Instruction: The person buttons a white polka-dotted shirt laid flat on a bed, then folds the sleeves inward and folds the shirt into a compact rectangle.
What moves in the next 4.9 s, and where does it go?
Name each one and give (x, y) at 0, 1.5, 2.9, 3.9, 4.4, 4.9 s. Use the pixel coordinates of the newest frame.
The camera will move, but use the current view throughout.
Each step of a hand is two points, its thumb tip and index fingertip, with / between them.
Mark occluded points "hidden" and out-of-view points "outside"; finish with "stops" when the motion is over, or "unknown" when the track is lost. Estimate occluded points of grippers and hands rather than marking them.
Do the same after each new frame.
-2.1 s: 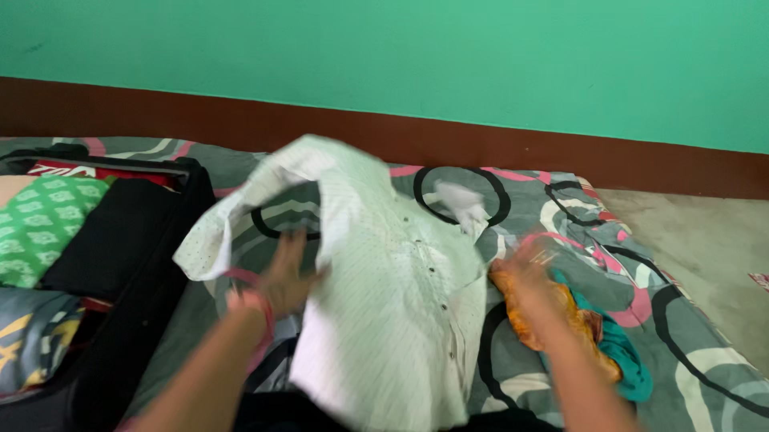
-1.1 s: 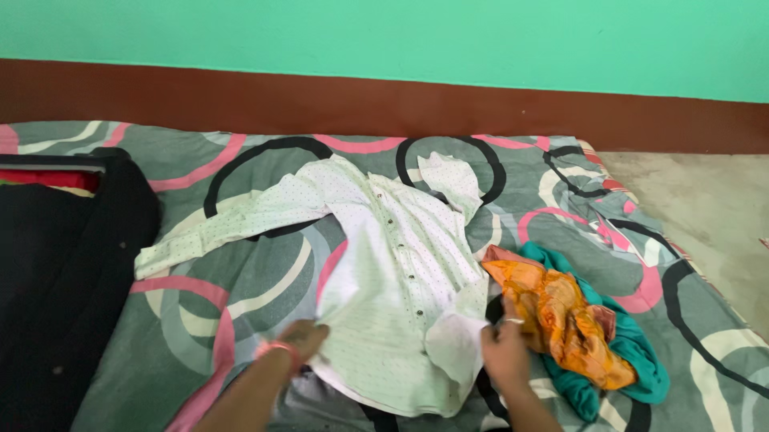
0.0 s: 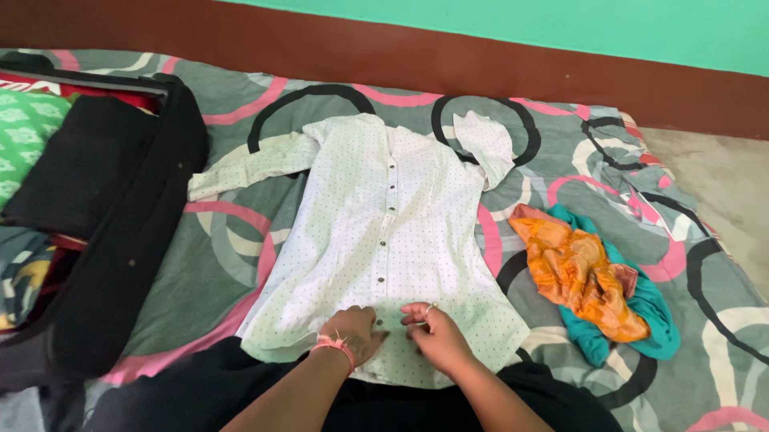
left hand: (388, 334)/(371, 323) (383, 309)/(385, 313) (397, 319)/(382, 331) (382, 319)/(383, 322) (384, 317)/(378, 318) (395, 331)/(397, 326)
right hand: (411, 328)/(403, 313) (395, 317)/(397, 311) (405, 318)/(410, 323) (398, 319)/(395, 323) (389, 328)/(397, 301) (426, 292)/(412, 290)

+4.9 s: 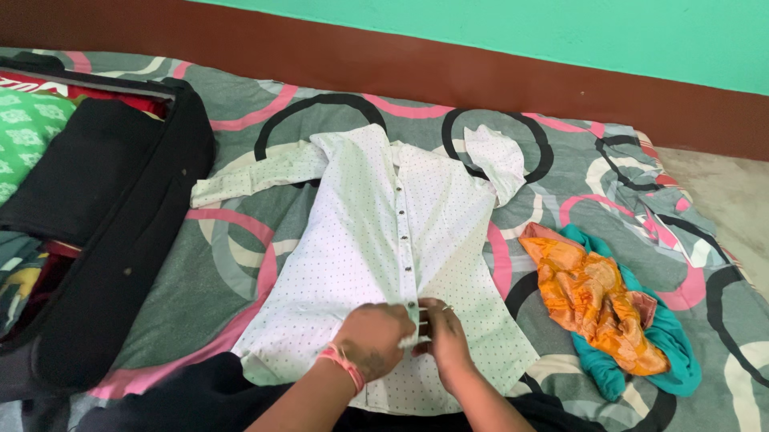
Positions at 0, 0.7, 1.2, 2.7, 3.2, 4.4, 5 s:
left hand: (398, 349)/(400, 343) (397, 322)/(393, 328) (402, 340)/(395, 344) (397, 325)/(391, 331) (391, 324)/(395, 339) (396, 322)/(401, 322) (398, 319)/(396, 323)
right hand: (432, 307)/(416, 304) (411, 327)/(411, 326) (405, 334)/(406, 333) (406, 326)/(405, 328) (406, 329)/(403, 329) (410, 320)/(409, 309) (411, 320)/(408, 322)

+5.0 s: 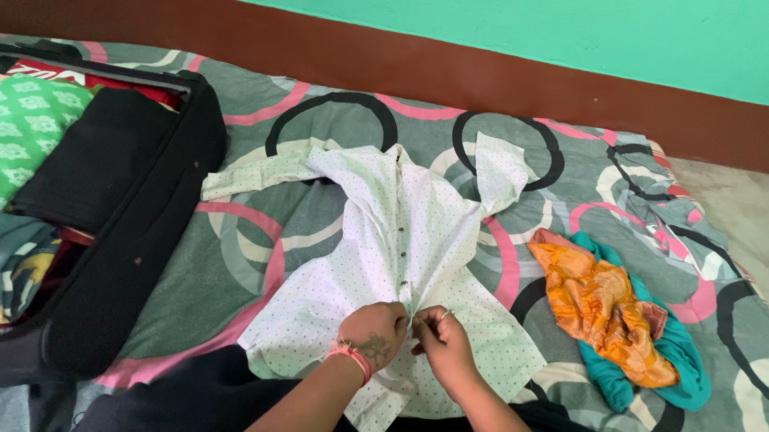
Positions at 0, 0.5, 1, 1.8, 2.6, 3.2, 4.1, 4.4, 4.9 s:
white polka-dotted shirt: (402, 278) (402, 281) (399, 274) (396, 283) (398, 284) (393, 290) stops
left hand: (404, 322)/(402, 325) (396, 330)/(389, 339) (406, 310)/(398, 296) (410, 321)/(402, 320) (392, 317)/(389, 314) (398, 383)/(395, 355) (427, 350)/(407, 361) (426, 332)/(397, 343) (396, 321)/(388, 329)
right hand: (417, 323)/(414, 325) (427, 318)/(425, 320) (441, 336)/(441, 335) (416, 322)/(412, 318) (421, 322)/(418, 311) (415, 332)/(418, 297) (415, 335)/(409, 311) (422, 325)/(414, 313) (405, 337)/(405, 324)

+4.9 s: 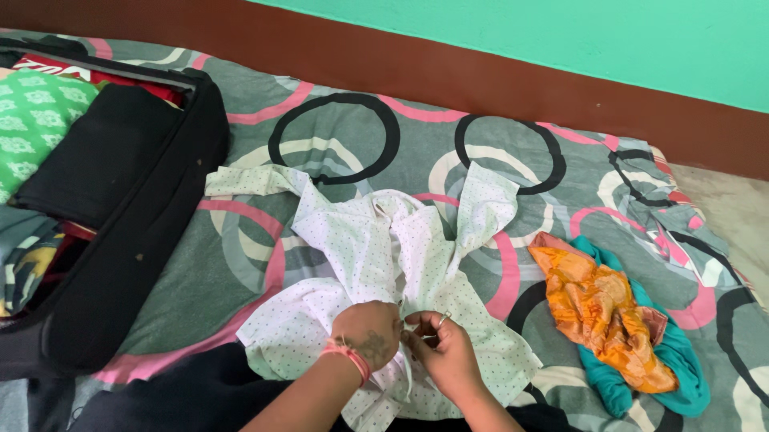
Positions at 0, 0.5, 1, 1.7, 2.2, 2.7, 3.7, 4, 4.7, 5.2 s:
left hand: (397, 323)/(389, 331) (402, 319)/(398, 320) (388, 353)/(379, 352) (432, 338)/(396, 327) (406, 323)/(402, 325) (388, 333)/(384, 330) (397, 369)/(384, 336) (373, 332)/(380, 314) (374, 320)/(363, 320) (397, 325)/(391, 316)
right hand: (406, 339)/(406, 327) (415, 327)/(412, 323) (453, 330)/(459, 317) (423, 331)/(428, 308) (416, 333)/(423, 311) (437, 325)/(440, 310) (409, 353)/(416, 333) (417, 339)/(421, 326) (417, 331)/(420, 316) (420, 328)/(415, 319)

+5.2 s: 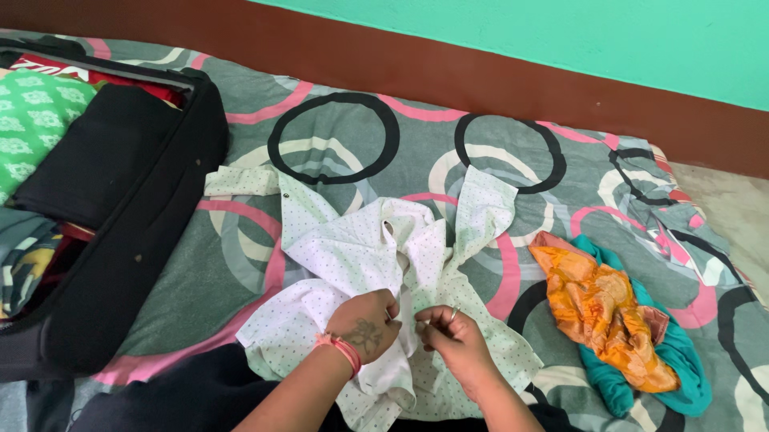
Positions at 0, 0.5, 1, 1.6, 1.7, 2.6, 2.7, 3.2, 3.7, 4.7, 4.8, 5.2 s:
white polka-dotted shirt: (399, 293) (405, 296) (386, 282) (411, 295) (411, 295) (409, 294) (407, 297) (411, 298) (413, 296) (402, 303) (404, 310) (392, 299)
left hand: (397, 325)/(392, 316) (398, 321)/(404, 301) (408, 327)/(415, 296) (409, 314)/(405, 287) (406, 314)/(403, 288) (411, 324)/(402, 288) (411, 328)/(404, 293) (413, 331)/(412, 292) (420, 316)/(413, 296) (402, 285)/(396, 279) (407, 296)/(400, 288) (403, 341)/(377, 345)
right hand: (420, 328)/(415, 319) (420, 330)/(415, 320) (419, 334)/(417, 326) (420, 329)/(417, 319) (422, 327)/(418, 318) (417, 330)/(415, 316) (416, 335)/(415, 305) (423, 328)/(424, 321) (423, 328)/(421, 323) (416, 328)/(415, 311) (412, 331)/(411, 314) (401, 338)/(406, 326)

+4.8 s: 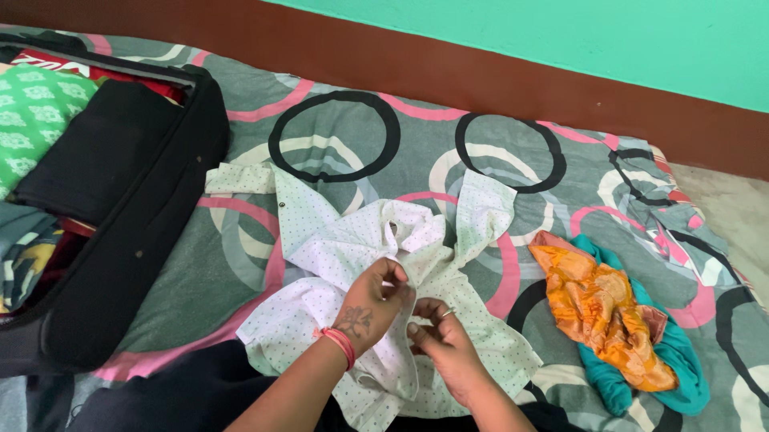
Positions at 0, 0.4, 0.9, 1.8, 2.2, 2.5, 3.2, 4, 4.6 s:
white polka-dotted shirt: (406, 307) (394, 296) (392, 288) (396, 290) (396, 293) (393, 294) (393, 294) (410, 290) (405, 297)
left hand: (409, 293)/(403, 285) (405, 338)/(379, 341) (407, 330)/(394, 328) (405, 316)/(407, 325) (410, 331)/(398, 332) (409, 330)/(401, 328) (415, 327)/(406, 329) (413, 295)/(404, 307) (396, 272)/(399, 275)
right hand: (413, 328)/(413, 311) (403, 335)/(407, 323) (414, 331)/(412, 319) (421, 324)/(430, 321) (420, 326)/(419, 321) (419, 326)/(426, 313) (424, 322)/(443, 322) (423, 334)/(422, 302) (428, 317)/(429, 306)

